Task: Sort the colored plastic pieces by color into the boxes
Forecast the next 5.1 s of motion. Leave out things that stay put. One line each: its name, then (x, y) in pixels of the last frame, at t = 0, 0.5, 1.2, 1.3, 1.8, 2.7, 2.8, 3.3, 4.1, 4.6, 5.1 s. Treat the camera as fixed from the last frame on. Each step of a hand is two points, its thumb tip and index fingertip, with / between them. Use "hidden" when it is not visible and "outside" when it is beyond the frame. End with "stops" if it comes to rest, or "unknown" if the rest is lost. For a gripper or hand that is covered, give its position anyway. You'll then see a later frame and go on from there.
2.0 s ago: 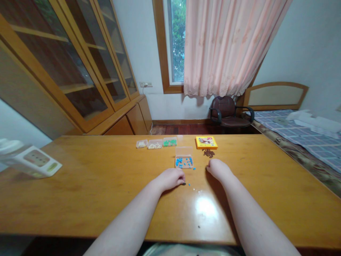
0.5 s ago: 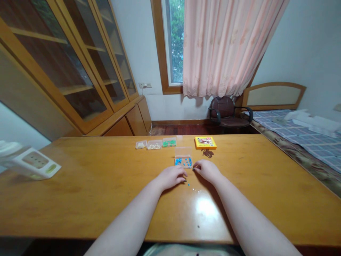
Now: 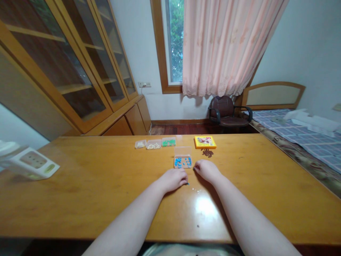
clear plastic box of blue pieces: (183, 161) (183, 161) (183, 161) (183, 161) (183, 161) (183, 161) (182, 161) (183, 159) (185, 155) (183, 141) (183, 141)
small blue plastic piece: (188, 184) (187, 184) (175, 160) hidden hidden hidden hidden hidden hidden hidden hidden
left hand: (187, 182)/(186, 182) (187, 184)/(187, 185) (174, 161)/(175, 158) (173, 161)/(174, 157) (179, 168)/(172, 148) (177, 166)/(180, 164) (180, 172)/(182, 163) (183, 174)/(181, 160) (189, 168)/(189, 159) (187, 148)/(187, 142) (183, 168)/(186, 163)
right hand: (196, 167)/(196, 169) (196, 167)/(197, 168) (198, 166)/(198, 169) (197, 164)/(197, 167) (193, 159)/(196, 147) (189, 168)/(187, 163) (188, 173)/(185, 162) (185, 175)/(187, 160) (199, 158)/(198, 149) (206, 152)/(208, 147) unknown

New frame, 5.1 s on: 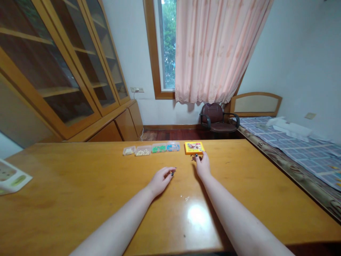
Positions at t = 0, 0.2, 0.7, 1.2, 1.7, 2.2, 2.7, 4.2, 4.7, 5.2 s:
yellow hinged plastic box: (194, 148) (194, 147) (211, 149) (209, 185) (172, 163) (171, 166) (171, 167) (170, 160) stops
left hand: (171, 175)/(175, 169) (164, 176)/(166, 171) (163, 173)/(166, 170) (173, 184)/(176, 174) (167, 180)/(165, 166) (165, 176)/(165, 162) (163, 166)/(165, 161) (169, 177)/(163, 166) stops

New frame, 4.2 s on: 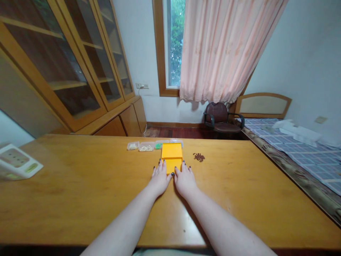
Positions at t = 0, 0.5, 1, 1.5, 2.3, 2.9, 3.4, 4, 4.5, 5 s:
pile of brown plastic pieces: (199, 157) (199, 157) (199, 157) (199, 157) (199, 157) (199, 157) (199, 157) (199, 157) (199, 157) (177, 186)
small brown plastic piece: hidden hidden (199, 155) (199, 155) hidden hidden (180, 179) (180, 180) (181, 167) (178, 160)
small brown plastic piece: hidden hidden hidden hidden (166, 186) (166, 186) (165, 186) (166, 171) (164, 169) (164, 169)
left hand: (171, 174)/(165, 162) (170, 171)/(165, 161) (170, 172)/(164, 161) (169, 168)/(165, 159) (160, 162)/(159, 157) (160, 181)/(161, 180) (163, 187)/(165, 186) (165, 172)/(166, 172) (174, 197)/(173, 198) (176, 222)/(185, 196)
right hand: (175, 174)/(176, 168) (191, 159)/(189, 151) (191, 173)/(191, 162) (164, 211)/(166, 187) (197, 159)/(201, 152) (187, 197)/(186, 180) (181, 180)/(181, 181) (183, 181)/(184, 184) (183, 172)/(182, 170) (189, 168)/(187, 163)

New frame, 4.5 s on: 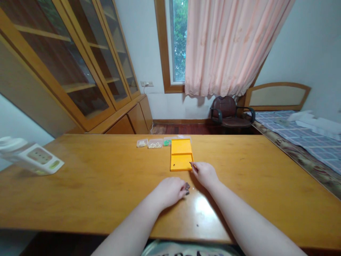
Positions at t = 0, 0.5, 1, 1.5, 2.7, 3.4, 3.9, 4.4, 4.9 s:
pile of brown plastic pieces: (187, 188) (188, 182) (182, 182) stops
small brown plastic piece: (190, 163) (187, 156) stops
left hand: (186, 192)/(184, 193) (188, 216)/(196, 192) (175, 174)/(175, 174) (175, 182)/(176, 181) (177, 176)/(180, 176) (178, 176)/(179, 176) (174, 171)/(176, 169) (177, 181)/(177, 180) (176, 181)/(176, 180)
right hand: (193, 168)/(192, 166) (199, 164)/(197, 159) (190, 177)/(188, 176) (190, 178)/(188, 178) (192, 177)/(188, 176) (194, 175)/(193, 177) stops

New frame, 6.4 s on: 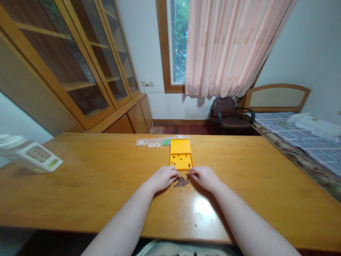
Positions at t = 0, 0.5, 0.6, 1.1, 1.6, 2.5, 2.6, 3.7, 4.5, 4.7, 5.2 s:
left hand: (176, 179)/(180, 179) (176, 178)/(177, 179) (176, 174)/(177, 175) (178, 176)/(180, 176) (179, 178)/(180, 178) (175, 167)/(175, 167) (176, 170)/(176, 170) (178, 172)/(178, 172) (178, 178)/(180, 179) (176, 180)/(179, 180) (177, 186)/(179, 184)
right hand: (191, 173)/(189, 171) (191, 178)/(192, 182) (190, 178)/(192, 182) (189, 176)/(190, 178) (186, 176)/(186, 177) (185, 175)/(187, 177) (186, 173)/(187, 174) (212, 171)/(213, 172) (192, 168)/(191, 168) (190, 180)/(188, 180) (192, 179)/(190, 181)

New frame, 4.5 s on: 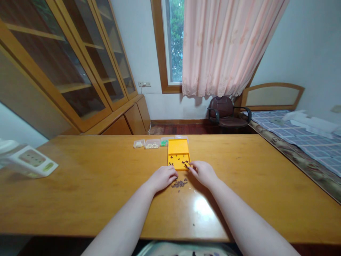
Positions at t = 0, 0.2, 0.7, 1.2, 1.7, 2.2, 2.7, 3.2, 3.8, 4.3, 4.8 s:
left hand: (176, 178)/(178, 179) (174, 181)/(177, 181) (175, 187)/(177, 184) (174, 182)/(175, 183) (170, 166)/(171, 164) (172, 182)/(171, 182) (173, 179)/(172, 181) (172, 176)/(173, 176) (173, 168)/(174, 168) (171, 182)/(171, 182) (173, 169)/(174, 168)
right hand: (190, 168)/(189, 167) (189, 180)/(186, 180) (190, 179)/(188, 181) (191, 178)/(191, 180) (190, 175)/(192, 179) (190, 174)/(192, 178) (189, 173)/(191, 177) (189, 173)/(187, 172) (187, 181)/(183, 181) (187, 180)/(186, 182) (185, 182)/(181, 181)

